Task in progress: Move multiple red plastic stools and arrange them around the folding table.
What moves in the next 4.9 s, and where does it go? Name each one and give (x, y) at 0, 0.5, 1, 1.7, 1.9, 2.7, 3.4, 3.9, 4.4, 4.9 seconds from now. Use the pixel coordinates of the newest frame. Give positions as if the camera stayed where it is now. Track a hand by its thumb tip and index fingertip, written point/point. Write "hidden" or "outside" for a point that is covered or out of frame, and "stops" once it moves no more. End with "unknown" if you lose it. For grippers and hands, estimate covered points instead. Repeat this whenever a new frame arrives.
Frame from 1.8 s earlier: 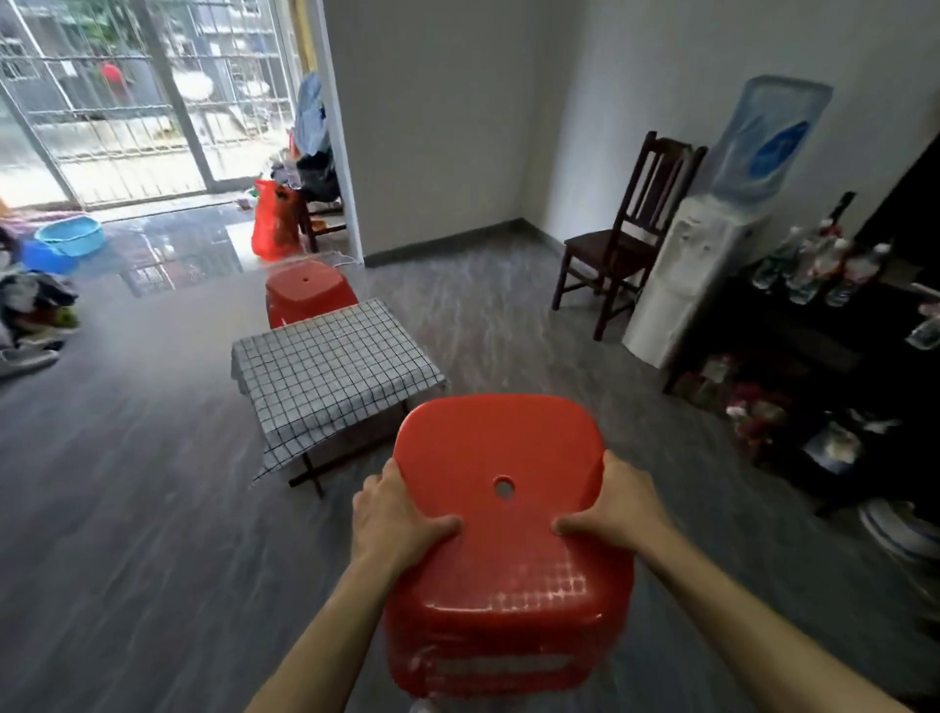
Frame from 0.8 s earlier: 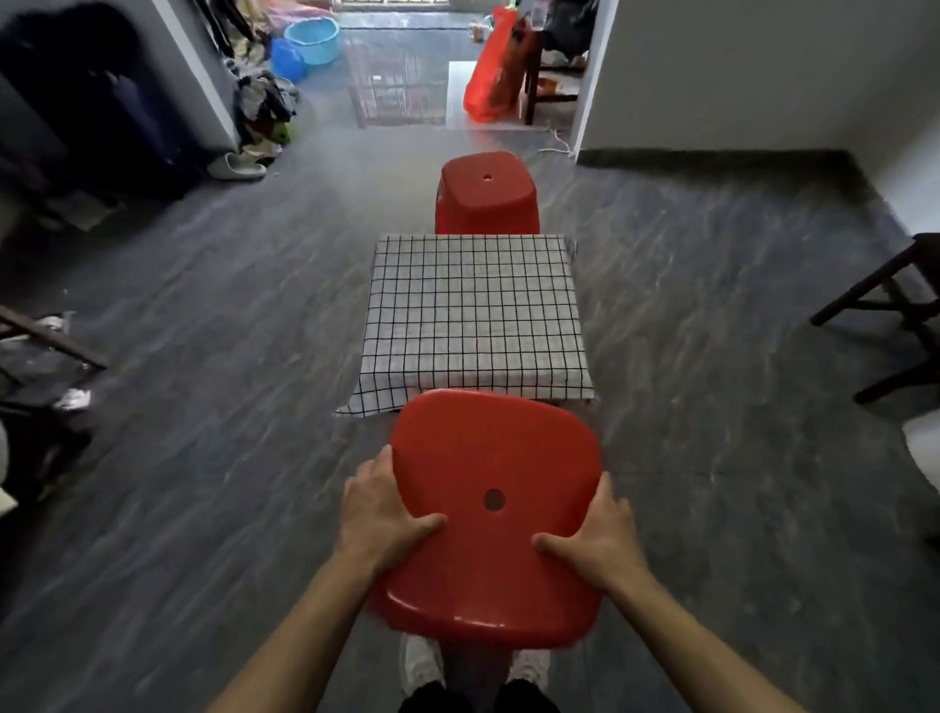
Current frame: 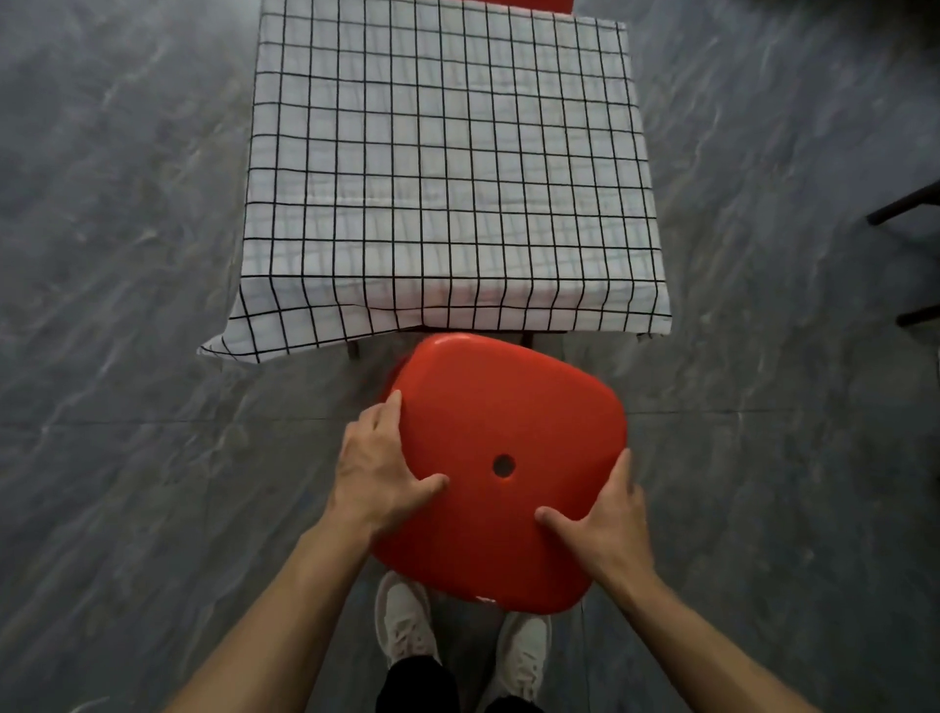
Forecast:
plain red plastic stool: (502, 470) (499, 459) (485, 499) stops
left hand: (451, 477)/(393, 387) (443, 514)/(425, 419) (447, 508)/(405, 416) unknown
right hand: (537, 510)/(634, 442) (503, 522)/(571, 409) (508, 517)/(565, 410) unknown

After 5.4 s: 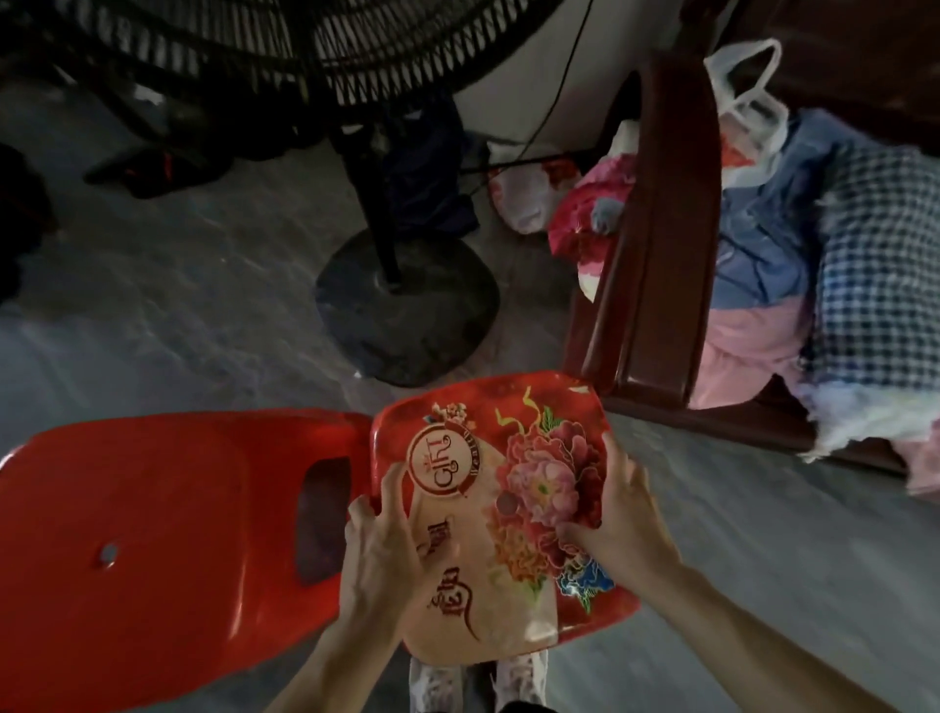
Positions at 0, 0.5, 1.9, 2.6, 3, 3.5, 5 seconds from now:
red plastic stool with floral print: (502, 512) (514, 551) hidden hidden hidden hidden outside
left hand: (462, 541)/(400, 461) (482, 604)/(419, 485) unknown
right hand: (547, 530)/(610, 429) (562, 579)/(653, 486) unknown

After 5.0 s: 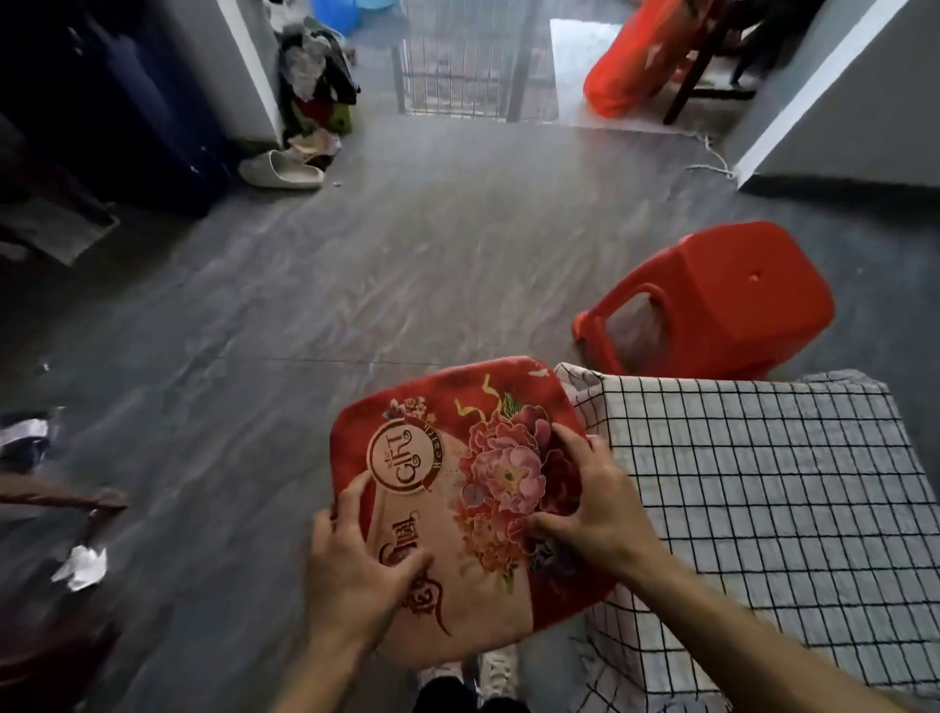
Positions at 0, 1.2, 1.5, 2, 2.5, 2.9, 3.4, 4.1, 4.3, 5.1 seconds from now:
red plastic stool with floral print: (470, 500) (501, 492) (502, 485) (477, 428) stops
left hand: (434, 555)/(365, 470) (460, 537)/(442, 463) (470, 503)/(443, 438) (320, 581)/(230, 552) unknown
right hand: (523, 522)/(555, 422) (493, 510)/(527, 424) (493, 514)/(527, 425) (415, 511)/(427, 443) unknown

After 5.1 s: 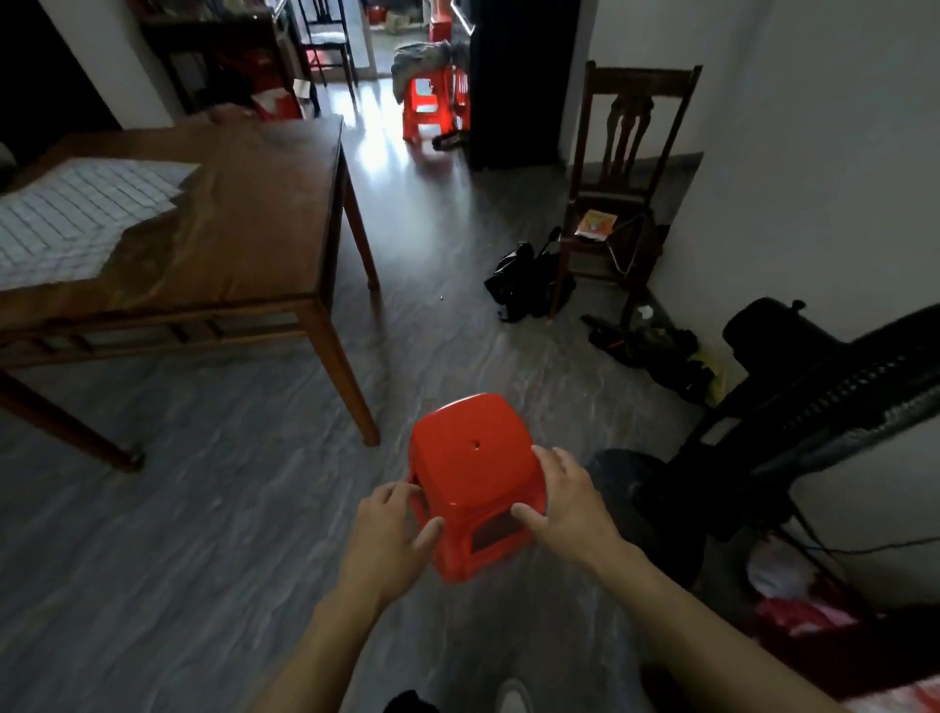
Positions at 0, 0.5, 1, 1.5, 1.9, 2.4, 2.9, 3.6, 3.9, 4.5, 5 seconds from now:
plain red plastic stool: (476, 473) (476, 473) (476, 473) (483, 475) (466, 474) (337, 487) (68, 604) outside outside hidden hidden
left hand: (443, 519)/(424, 498) (428, 418)/(418, 413) (460, 449)/(434, 429) (471, 464)/(433, 427) (453, 463)/(410, 433) (320, 489)/(241, 484) outside unknown
right hand: (512, 503)/(539, 443) (475, 422)/(494, 387) (486, 448)/(493, 403) (491, 454)/(489, 400) (474, 451)/(464, 396) (340, 455)/(294, 391) (25, 596)/outside outside unknown

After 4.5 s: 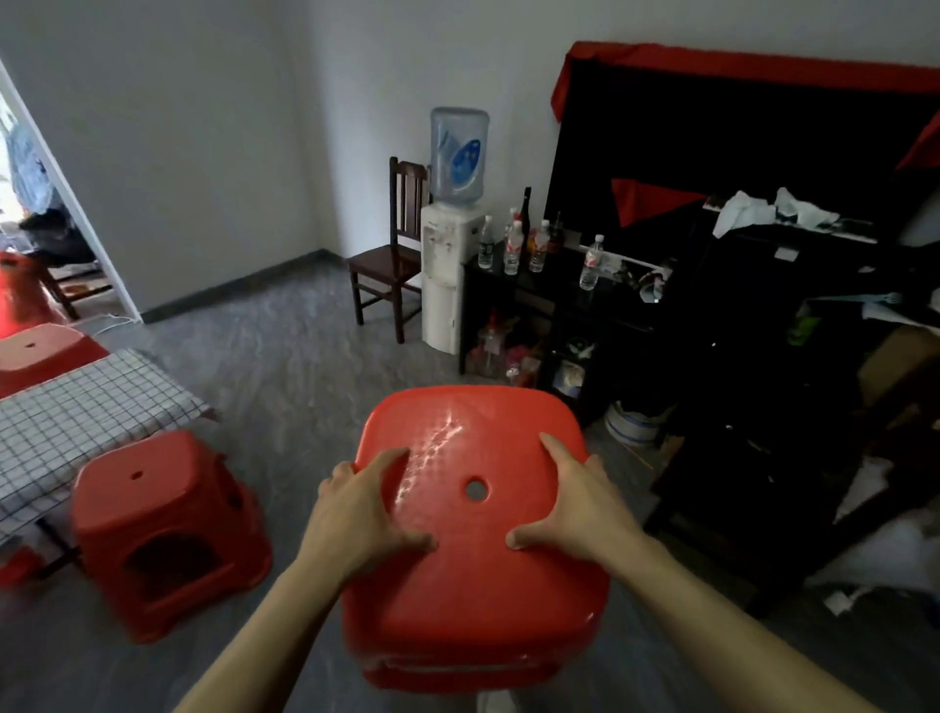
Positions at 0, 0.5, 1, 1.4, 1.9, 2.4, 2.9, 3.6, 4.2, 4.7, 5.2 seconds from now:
plain red plastic stool: (476, 517) (419, 365) (357, 309) (323, 281) (287, 262) (249, 284) (239, 322) (236, 365) (239, 370) stops
left hand: (440, 545)/(403, 441) (405, 344)/(369, 301) (330, 285)/(301, 259) (297, 257)/(270, 234) (273, 231)/(244, 214) (230, 255)/(197, 248) (219, 291)/(188, 291) (223, 336)/(193, 341) (229, 340)/(192, 342) (229, 338)/(192, 346) (174, 286)/(150, 295)
right hand: (498, 549)/(545, 426) (440, 347)/(463, 289) (357, 277)/(372, 237) (326, 250)/(335, 219) (293, 223)/(296, 205) (245, 245)/(239, 227) (234, 282)/(218, 270) (231, 326)/(207, 318) (232, 334)/(206, 323) (232, 332)/(207, 324) (190, 274)/(173, 272)

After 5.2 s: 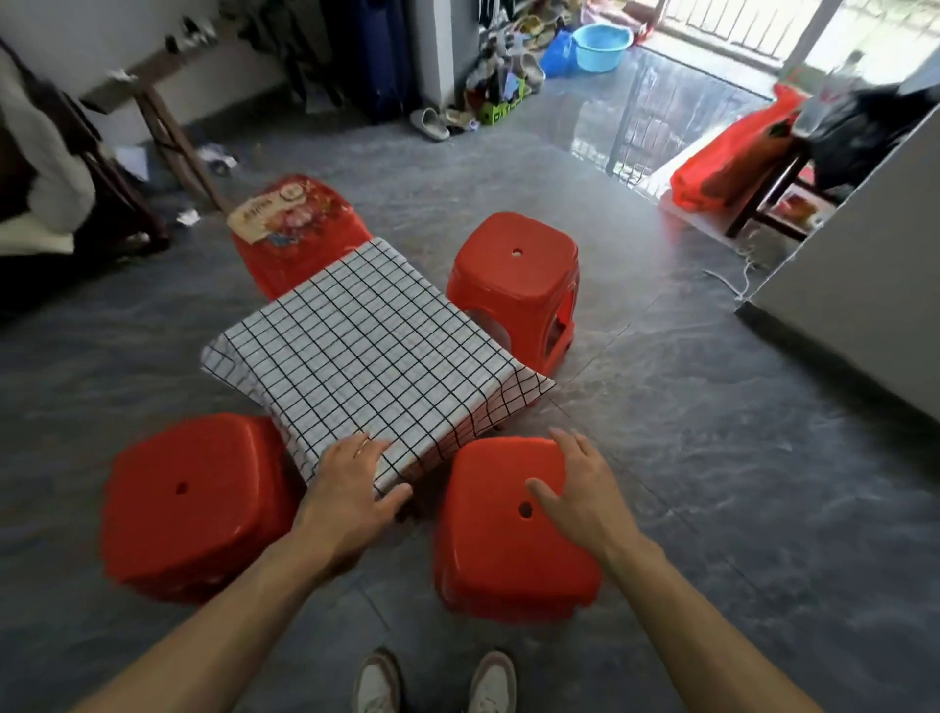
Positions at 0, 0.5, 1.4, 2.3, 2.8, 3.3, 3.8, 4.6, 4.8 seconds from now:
plain red plastic stool: (517, 522) (517, 522) (517, 522) (517, 522) (513, 519) (533, 540) (538, 547) (542, 551) (546, 553)
left hand: (411, 481)/(388, 432) (187, 580)/(182, 510) (265, 547)/(283, 490) (514, 484)/(530, 459) (525, 498)/(549, 447) (554, 515)/(597, 480) (496, 501)/(507, 452) (510, 500)/(511, 457) (511, 499)/(506, 466)
right hand: (527, 482)/(552, 430) (348, 576)/(395, 488) (400, 651)/(483, 607) (514, 565)/(569, 593) (517, 541)/(579, 602) (498, 557)/(559, 636) (540, 561)/(618, 564) (528, 563)/(617, 584) (530, 563)/(621, 589)

